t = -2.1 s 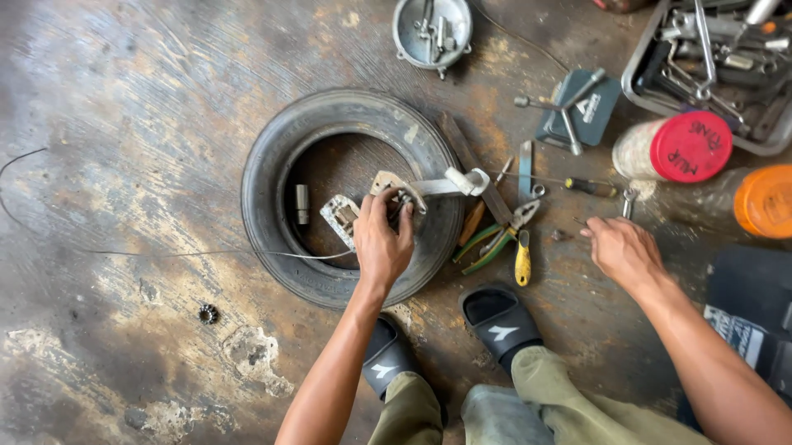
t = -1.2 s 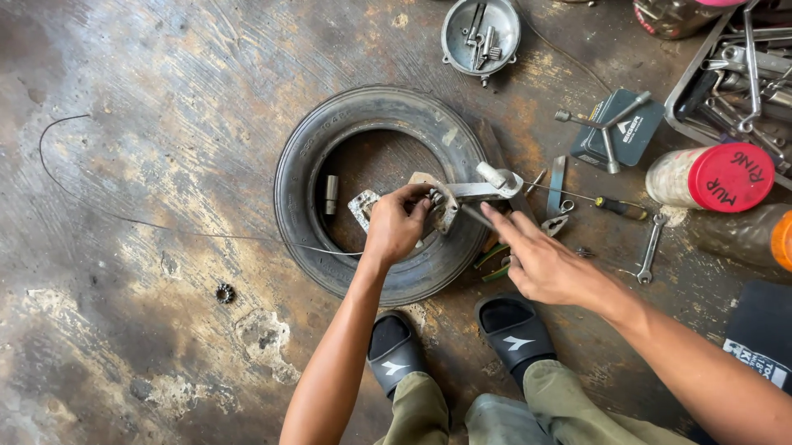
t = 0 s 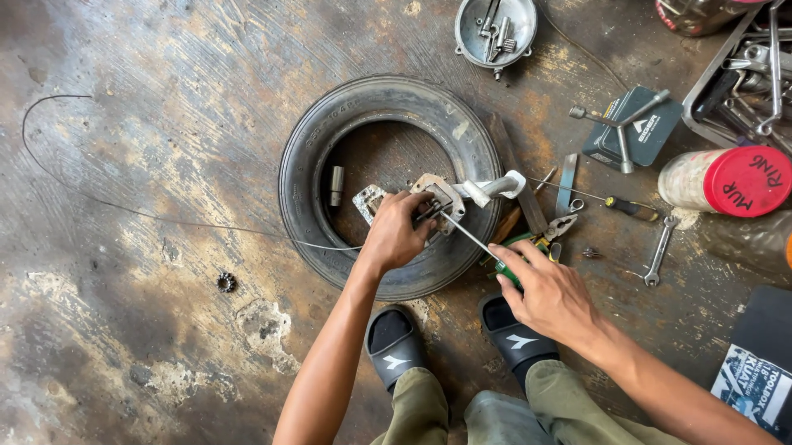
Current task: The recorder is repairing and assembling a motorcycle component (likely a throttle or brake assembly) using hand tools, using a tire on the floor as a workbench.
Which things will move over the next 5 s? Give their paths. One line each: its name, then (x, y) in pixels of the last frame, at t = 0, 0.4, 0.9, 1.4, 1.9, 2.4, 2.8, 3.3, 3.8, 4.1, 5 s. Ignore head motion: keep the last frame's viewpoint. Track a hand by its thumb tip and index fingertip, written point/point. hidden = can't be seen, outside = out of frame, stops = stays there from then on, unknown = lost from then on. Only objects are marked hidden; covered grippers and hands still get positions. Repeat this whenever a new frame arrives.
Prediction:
metal lever and bracket assembly with cable: (445, 199) (444, 200) (444, 194) (448, 195) (447, 196) (450, 190) (454, 188) (457, 193) (460, 195) (459, 197) (465, 187)
green-handled screwdriver: (493, 255) (496, 244) (507, 235) (510, 235) (509, 232) (522, 219) (527, 220) (526, 245) (549, 238) (547, 244) (565, 223)
left hand: (433, 225)/(431, 198) (432, 221)/(432, 198) (433, 210)/(438, 186) (434, 208)/(438, 186) (436, 207)/(436, 188) (437, 202)/(437, 183) (439, 199)/(440, 179) (448, 210)/(448, 192) (444, 204)/(450, 197) (443, 206)/(448, 201) (473, 209)/(458, 189)
right hand: (504, 277)/(493, 248) (513, 267)/(497, 244) (526, 254)/(524, 233) (528, 247)/(526, 225) (531, 241)/(527, 228) (542, 244)/(540, 212) (544, 239)/(541, 231) (548, 269)/(545, 244) (554, 261)/(554, 235) (555, 262)/(554, 240) (552, 241)/(559, 220)

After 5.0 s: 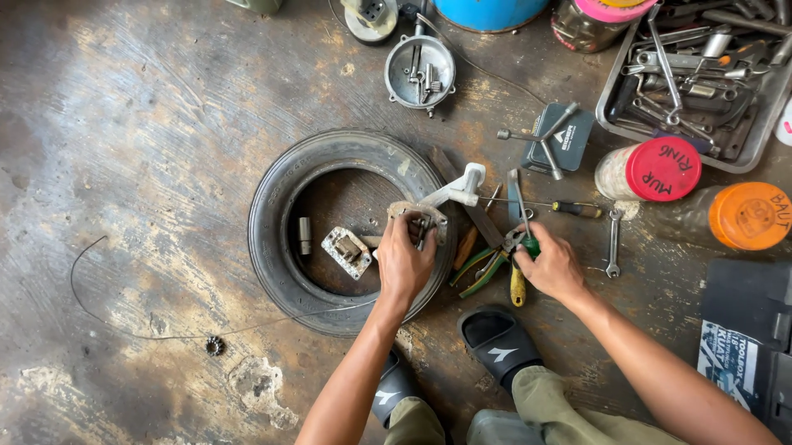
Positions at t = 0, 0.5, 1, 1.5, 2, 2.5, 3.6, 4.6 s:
green-handled screwdriver: (528, 232) (528, 250) (493, 275) (471, 260) (450, 256) (486, 251) (467, 235) (485, 254)
green and yellow pliers: (494, 258) (494, 258) (487, 263) (440, 242) (374, 246) (369, 200) (395, 185) (408, 183)
left hand: (436, 233)/(419, 217) (436, 241)/(418, 219) (378, 231)/(382, 218) (449, 273)/(424, 202) (382, 236)/(370, 197) (385, 206)/(386, 181) (404, 198)/(414, 161) (423, 187)/(409, 138)
right hand: (520, 250)/(522, 230) (507, 268)/(526, 260) (501, 271)/(497, 267) (446, 277)/(451, 261) (429, 256)/(419, 243) (475, 268)/(470, 255) (454, 241)/(454, 228) (496, 265)/(485, 246)

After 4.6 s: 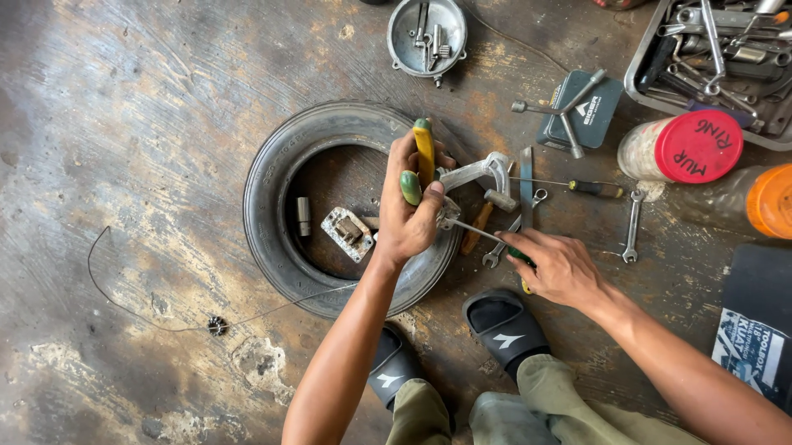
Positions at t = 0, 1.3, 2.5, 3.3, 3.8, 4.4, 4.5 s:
green and yellow pliers: (421, 174) (418, 180) (418, 191) (416, 189) stops
left hand: (438, 180)/(422, 122) (437, 190)/(423, 127) (434, 203)/(418, 181) stops

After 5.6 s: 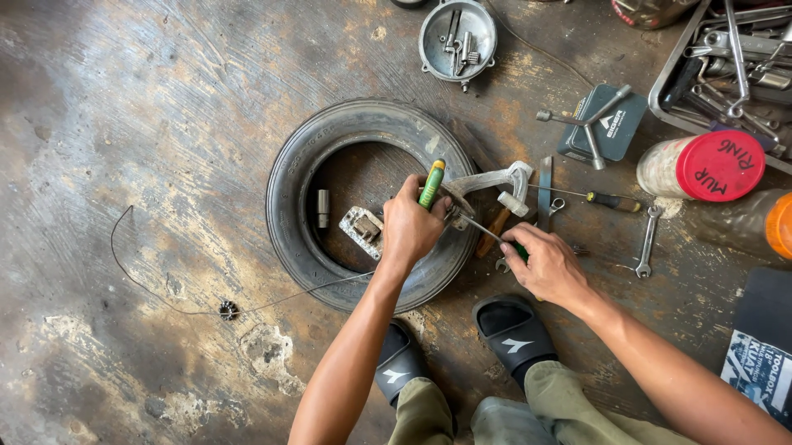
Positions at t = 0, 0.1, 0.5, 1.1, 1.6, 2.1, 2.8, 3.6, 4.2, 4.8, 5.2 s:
green and yellow pliers: (431, 192) (426, 190) (435, 193) (339, 168) (381, 148) (367, 168) stops
left hand: (447, 203)/(436, 186) (444, 204)/(434, 187) (447, 206)/(435, 186) (369, 161)/(338, 144) (404, 155)/(362, 125) (448, 210)/(448, 202) (448, 207)/(440, 205) (448, 205)/(444, 205) stops
right hand: (506, 249)/(504, 243) (507, 248)/(505, 242) (507, 249)/(506, 243) (509, 248)/(508, 243) (512, 247)/(508, 241) (508, 246)/(503, 238) (507, 246)/(501, 240) (507, 245)/(504, 240) (507, 263)/(504, 245) (510, 271)/(514, 249) (516, 274)/(520, 247)

